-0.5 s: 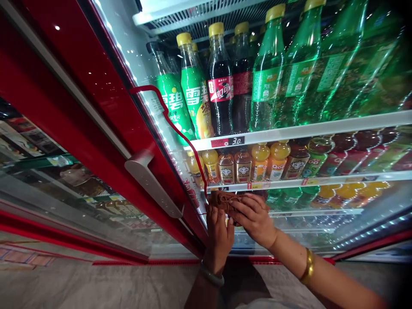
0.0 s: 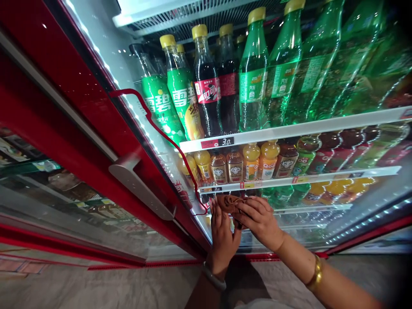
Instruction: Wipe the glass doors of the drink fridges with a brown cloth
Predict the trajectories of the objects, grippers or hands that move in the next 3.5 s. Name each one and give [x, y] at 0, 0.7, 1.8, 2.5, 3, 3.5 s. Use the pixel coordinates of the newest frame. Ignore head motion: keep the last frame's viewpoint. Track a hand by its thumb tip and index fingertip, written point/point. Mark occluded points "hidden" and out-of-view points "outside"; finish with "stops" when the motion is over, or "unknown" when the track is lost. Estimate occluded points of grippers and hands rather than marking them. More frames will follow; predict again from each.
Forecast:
brown cloth: [230, 206] [276, 194] [342, 196] [396, 184] outside outside
left hand: [234, 222]/[225, 206] [268, 215]/[259, 194] [332, 208]/[330, 184] [382, 207]/[383, 181] [406, 196]/outside outside
right hand: [244, 215]/[238, 214] [281, 205]/[278, 202] [347, 201]/[344, 199] [401, 193]/[398, 189] outside outside

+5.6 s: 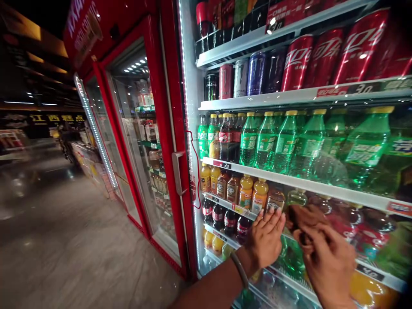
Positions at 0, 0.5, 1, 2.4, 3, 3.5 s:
brown cloth: [305, 223] [265, 219] [228, 216] [173, 145] [167, 133] [169, 146]
red-framed glass fridge door: [303, 176] [303, 176] [303, 176] [303, 176] [303, 176] [219, 156]
left hand: [280, 237]/[284, 216] [251, 229]/[257, 208] [219, 219]/[225, 202] [172, 162]/[165, 147] [170, 147]/[169, 135] [168, 156]/[174, 151]
right hand: [305, 239]/[302, 229] [264, 229]/[263, 222] [228, 221]/[228, 215] [175, 148]/[174, 144] [166, 138]/[169, 136] [168, 150]/[170, 151]

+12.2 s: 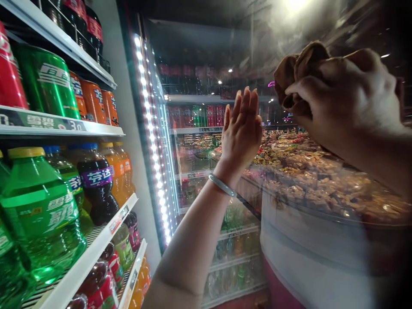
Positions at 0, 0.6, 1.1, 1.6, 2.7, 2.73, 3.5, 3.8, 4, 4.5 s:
brown cloth: [300, 76] [263, 107] [256, 97] [253, 78] [222, 110] [221, 105] [196, 123] [196, 126] [189, 111] [185, 114]
red-framed glass fridge door: [267, 163] [281, 177] [281, 179] [281, 177] [278, 177] [277, 176] [264, 163] [259, 166] [255, 167] [252, 165]
left hand: [253, 120]/[257, 90] [248, 121]/[253, 94] [244, 121]/[246, 96] [234, 122]/[237, 98] [220, 124]/[221, 101] [219, 124]/[220, 102] [198, 134]/[199, 118] [195, 137]/[194, 119] [188, 137]/[189, 121] [178, 139]/[180, 125]
right hand: [281, 109]/[286, 96] [260, 121]/[251, 111] [255, 117]/[246, 108] [246, 106]/[238, 96] [226, 122]/[217, 117] [225, 121]/[216, 116] [203, 137]/[188, 130] [197, 139]/[189, 134] [189, 131]/[186, 123] [185, 131]/[181, 126]

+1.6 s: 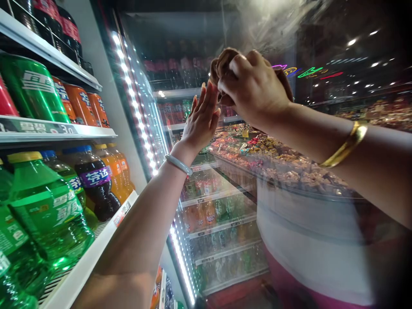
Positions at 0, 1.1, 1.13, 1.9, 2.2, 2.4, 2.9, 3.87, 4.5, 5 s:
brown cloth: [227, 69] [204, 102] [202, 97] [182, 117] [183, 120] [175, 106] [171, 110] [176, 157] [164, 146] [171, 169]
red-framed glass fridge door: [264, 159] [262, 159] [261, 159] [250, 148] [246, 152] [243, 154] [241, 152] [249, 154] [248, 157] [244, 158]
left hand: [217, 112]/[218, 89] [206, 116]/[204, 94] [205, 116]/[203, 95] [187, 127]/[186, 112] [185, 131]/[181, 114] [178, 132]/[177, 116] [169, 135]/[170, 121] [179, 163]/[178, 152] [172, 170]/[174, 164] unknown
right hand: [222, 95]/[217, 87] [208, 112]/[201, 109] [207, 111]/[200, 108] [190, 130]/[176, 124] [185, 133]/[178, 128] [178, 125]/[174, 118] [173, 125]/[170, 122] [177, 164]/[175, 163] [166, 159]/[165, 158] [173, 178]/[171, 177]

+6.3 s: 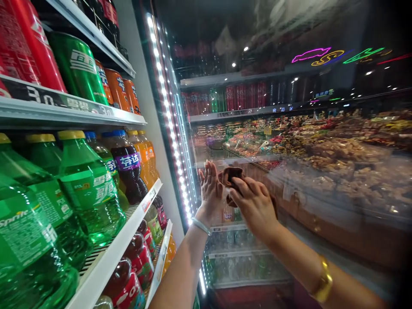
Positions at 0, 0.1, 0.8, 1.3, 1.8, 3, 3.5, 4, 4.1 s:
brown cloth: [232, 181] [244, 173] [250, 187] [269, 198] [291, 214] [330, 219] [386, 254] outside outside
red-framed glass fridge door: [290, 154] [290, 155] [303, 160] [308, 160] [312, 160] [333, 164] [352, 167] [386, 175] [396, 174]
left hand: [221, 182]/[214, 166] [220, 183]/[215, 167] [238, 190]/[229, 172] [242, 196]/[233, 176] [258, 207]/[252, 187] [318, 236]/[312, 211] [351, 245]/[343, 216] outside outside
right hand: [232, 193]/[228, 187] [241, 188]/[236, 183] [254, 204]/[248, 199] [276, 217]/[266, 211] [297, 234]/[287, 226] [345, 252]/[331, 240] outside/[388, 272] outside outside

